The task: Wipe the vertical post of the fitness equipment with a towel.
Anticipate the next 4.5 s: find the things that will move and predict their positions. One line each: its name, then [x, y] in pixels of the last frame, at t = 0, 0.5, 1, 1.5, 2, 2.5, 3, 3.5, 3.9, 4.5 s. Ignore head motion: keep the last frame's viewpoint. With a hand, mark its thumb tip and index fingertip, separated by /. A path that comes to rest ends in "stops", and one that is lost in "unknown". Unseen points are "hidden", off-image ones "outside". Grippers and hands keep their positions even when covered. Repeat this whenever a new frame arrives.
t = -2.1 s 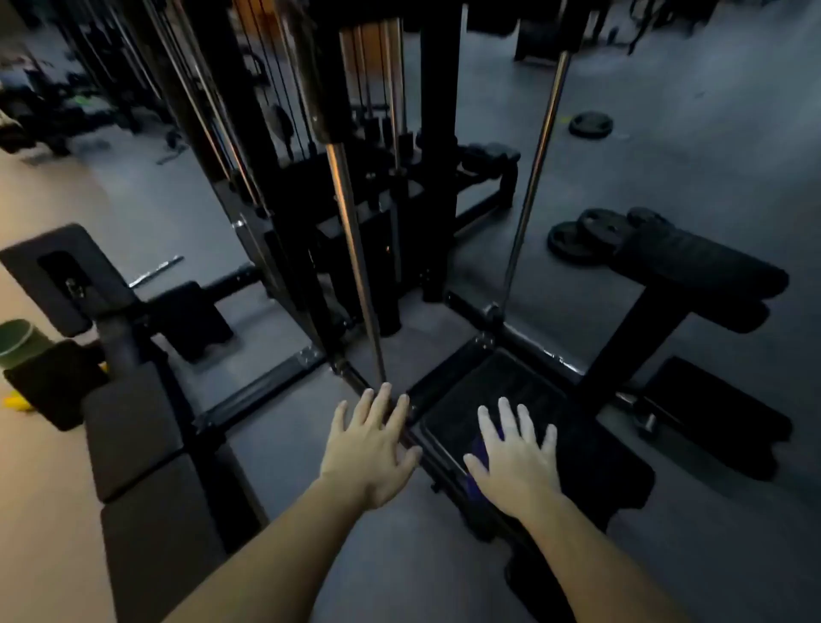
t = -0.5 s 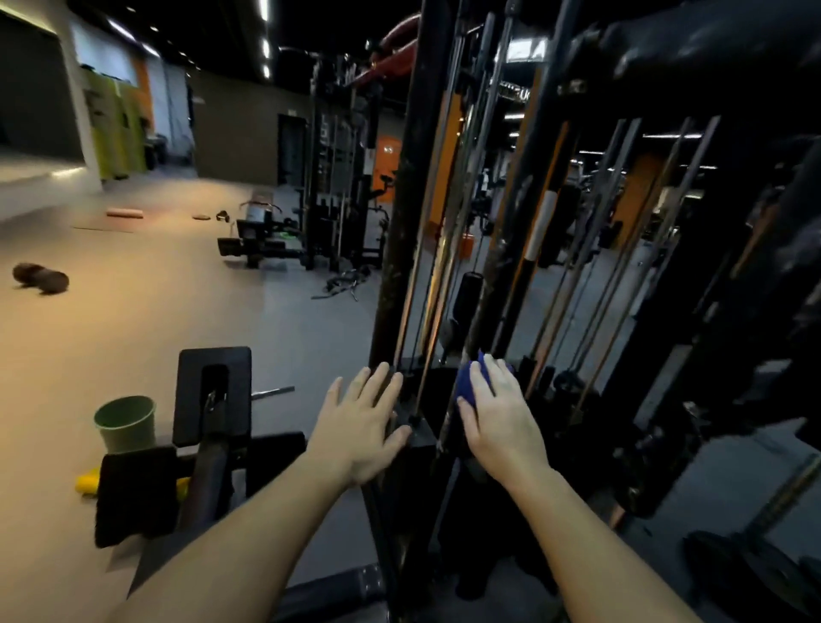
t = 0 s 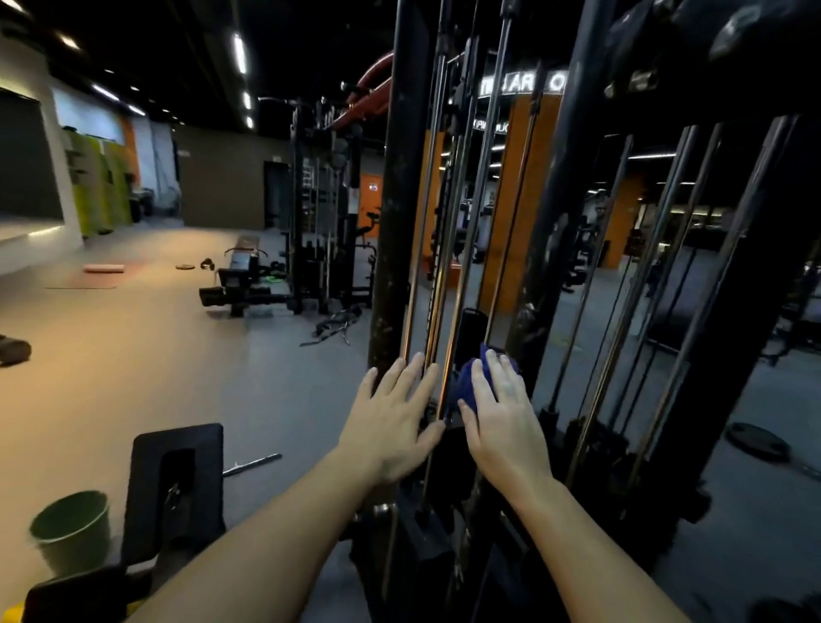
blue towel: [470, 382] [530, 271] [691, 326] outside outside outside outside outside outside outside
left hand: [443, 416]/[435, 359] [492, 289]/[496, 237] [603, 339]/[636, 271] outside outside outside outside outside outside outside
right hand: [465, 401]/[480, 361] [517, 298]/[540, 254] [660, 359]/[713, 305] outside outside outside outside outside outside outside

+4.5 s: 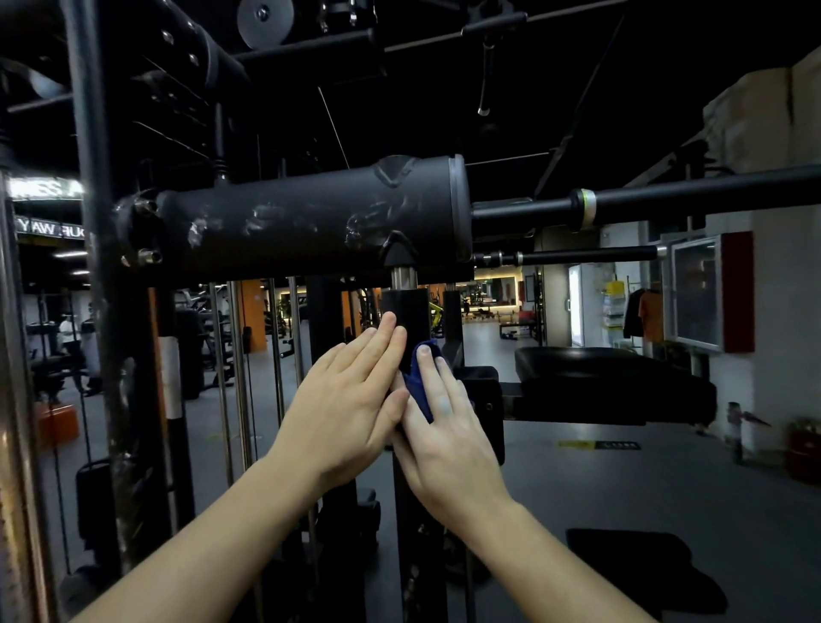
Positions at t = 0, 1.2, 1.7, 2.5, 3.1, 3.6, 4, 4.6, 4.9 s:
blue towel: [421, 372] [435, 411] [436, 441] [437, 407] [430, 375] [450, 422] [461, 475] [464, 517] [455, 519]
left hand: [400, 384]/[396, 328] [360, 412]/[402, 358] [368, 465]/[396, 399] [382, 518]/[392, 440] [390, 508]/[390, 436] [403, 524]/[406, 448] [391, 526]/[403, 452] [380, 549]/[407, 474] [378, 549]/[407, 477]
right hand: [393, 425]/[401, 370] [455, 442]/[427, 403] [451, 470]/[430, 426] [444, 444]/[416, 409] [436, 427]/[403, 395] [454, 459]/[425, 428] [462, 513]/[432, 483] [473, 565]/[435, 541] [464, 565]/[424, 540]

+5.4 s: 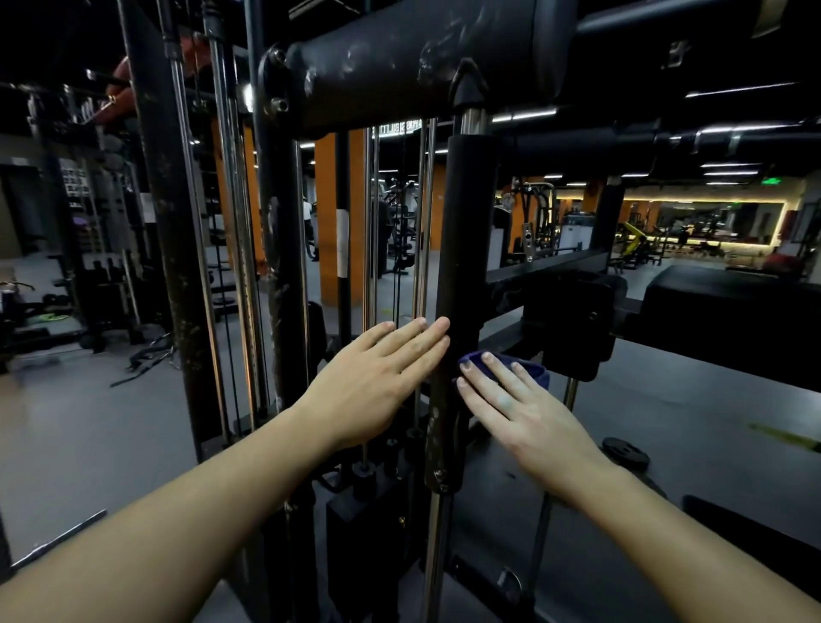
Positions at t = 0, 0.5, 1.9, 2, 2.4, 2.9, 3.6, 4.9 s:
blue towel: [503, 371] [532, 405] [481, 421] [481, 425] [463, 419] [472, 427] [430, 464] [480, 465]
left hand: [400, 378]/[440, 332] [394, 374]/[437, 328] [404, 389]/[442, 339] [404, 389]/[442, 339] [401, 395]/[444, 343] [403, 397]/[444, 343] [401, 392]/[439, 340] [416, 406]/[456, 355]
right hand: [501, 413]/[467, 377] [528, 443]/[494, 395] [488, 453]/[459, 424] [484, 462]/[455, 430] [489, 463]/[454, 439] [433, 462]/[420, 435] [461, 511]/[440, 485] [509, 492]/[484, 461]

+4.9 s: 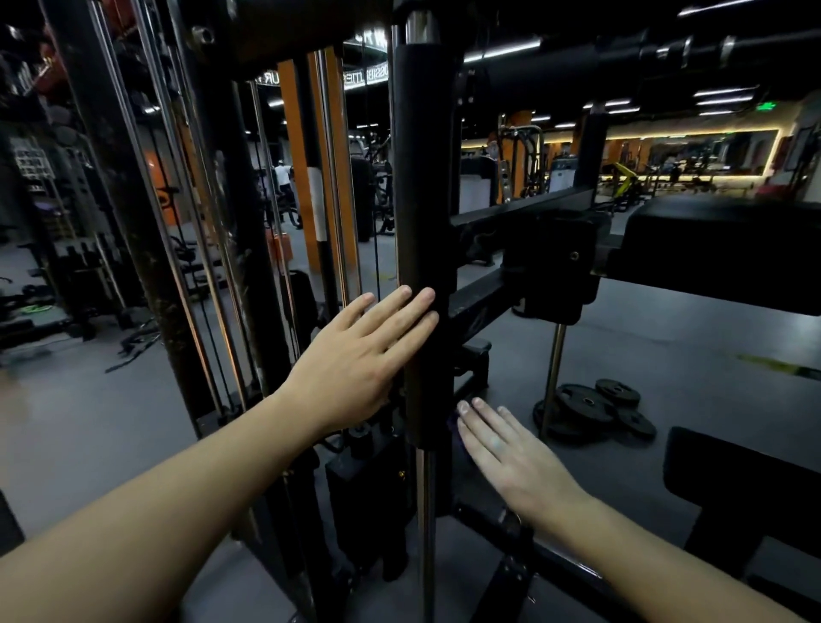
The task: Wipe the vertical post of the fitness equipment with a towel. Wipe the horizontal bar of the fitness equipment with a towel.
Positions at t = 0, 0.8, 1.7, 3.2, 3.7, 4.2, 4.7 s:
blue towel: [462, 417] [453, 327] [482, 313] [469, 239] [441, 197] [424, 63] [415, 85]
left hand: [388, 365]/[426, 307] [395, 350]/[435, 292] [404, 356]/[441, 301] [390, 335]/[432, 271] [386, 260]/[409, 182] [339, 166]/[356, 73] [318, 126]/[336, 25]
right hand: [491, 442]/[465, 413] [463, 356]/[461, 314] [487, 366]/[498, 299] [481, 297]/[482, 227] [452, 245]/[441, 197] [433, 110]/[401, 63] [441, 109]/[427, 61]

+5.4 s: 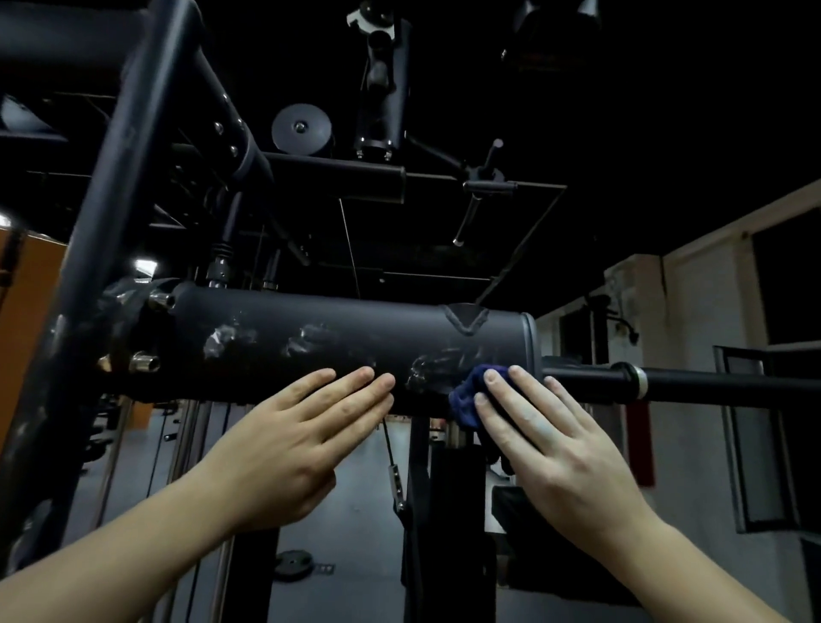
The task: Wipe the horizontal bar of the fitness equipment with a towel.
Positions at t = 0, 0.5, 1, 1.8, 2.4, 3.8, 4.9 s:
blue towel: [476, 397] [485, 356] [495, 360] [497, 346] [475, 360] [462, 357] [436, 365]
left hand: [328, 455]/[379, 388] [340, 446]/[385, 387] [354, 436]/[387, 383] [356, 432]/[387, 381] [361, 433]/[385, 380] [361, 439]/[387, 383] [359, 440]/[387, 384]
right hand: [523, 432]/[489, 393] [521, 379]/[502, 337] [524, 387]/[509, 337] [529, 388]/[508, 334] [513, 404]/[481, 348] [490, 372]/[476, 322] [477, 399]/[446, 350]

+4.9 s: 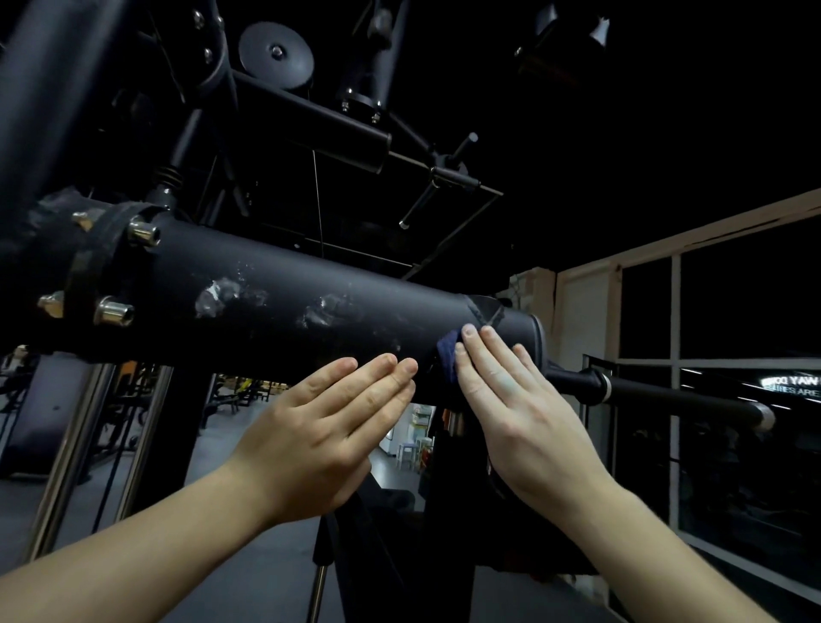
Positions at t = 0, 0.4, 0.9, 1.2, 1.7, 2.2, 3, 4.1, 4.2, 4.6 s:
blue towel: [453, 356] [451, 367] [451, 364] [447, 353] [458, 363] [458, 336] [446, 350] [400, 302] [402, 322] [407, 290]
left hand: [364, 427]/[402, 370] [363, 425]/[401, 368] [364, 426]/[402, 368] [366, 427]/[403, 369] [362, 431]/[402, 369] [359, 438]/[399, 372] [354, 437]/[397, 372] [285, 416]/[331, 349] stops
right hand: [492, 394]/[467, 342] [457, 420]/[459, 366] [462, 412]/[458, 364] [459, 408]/[457, 353] [465, 417]/[460, 365] [460, 407]/[459, 337] [469, 413]/[445, 358] [418, 366]/[404, 307] [410, 422]/[400, 335] [448, 355]/[405, 295]

